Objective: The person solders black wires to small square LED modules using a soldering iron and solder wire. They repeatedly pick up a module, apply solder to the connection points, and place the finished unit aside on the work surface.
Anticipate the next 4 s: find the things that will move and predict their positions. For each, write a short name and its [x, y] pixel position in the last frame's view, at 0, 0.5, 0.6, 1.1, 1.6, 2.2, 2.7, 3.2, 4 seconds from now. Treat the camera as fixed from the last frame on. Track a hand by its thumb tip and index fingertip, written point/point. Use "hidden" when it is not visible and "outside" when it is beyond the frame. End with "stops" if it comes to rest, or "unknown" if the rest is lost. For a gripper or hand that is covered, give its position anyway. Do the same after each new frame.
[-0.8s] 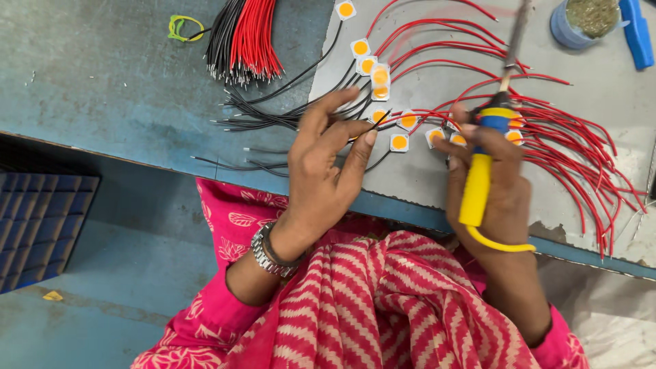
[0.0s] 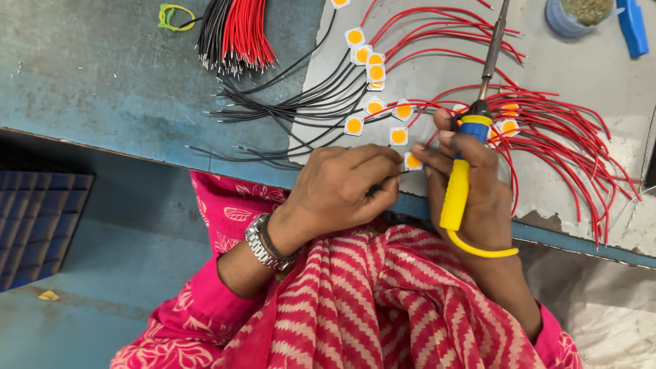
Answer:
blue and yellow soldering iron: [475, 125] [480, 130] [475, 131] [468, 133] [563, 195] [530, 245] [514, 235] [514, 236] [510, 229]
square LED module with red wire: [413, 161] [413, 172] stops
left hand: [394, 179]/[394, 169] [391, 186]/[385, 180] [390, 190]/[381, 188] [387, 189]/[385, 183] [388, 185]/[387, 181] [389, 187]/[387, 181] [389, 188]/[393, 177] [390, 187]/[396, 177] [389, 185]/[389, 180]
right hand: [424, 165]/[450, 140] [416, 174]/[453, 142] [422, 177]/[450, 142] [419, 180]/[444, 141] [543, 221]/[568, 191] [546, 247]/[558, 242] [516, 237]/[523, 223] [515, 240]/[521, 226] [519, 231]/[526, 216]

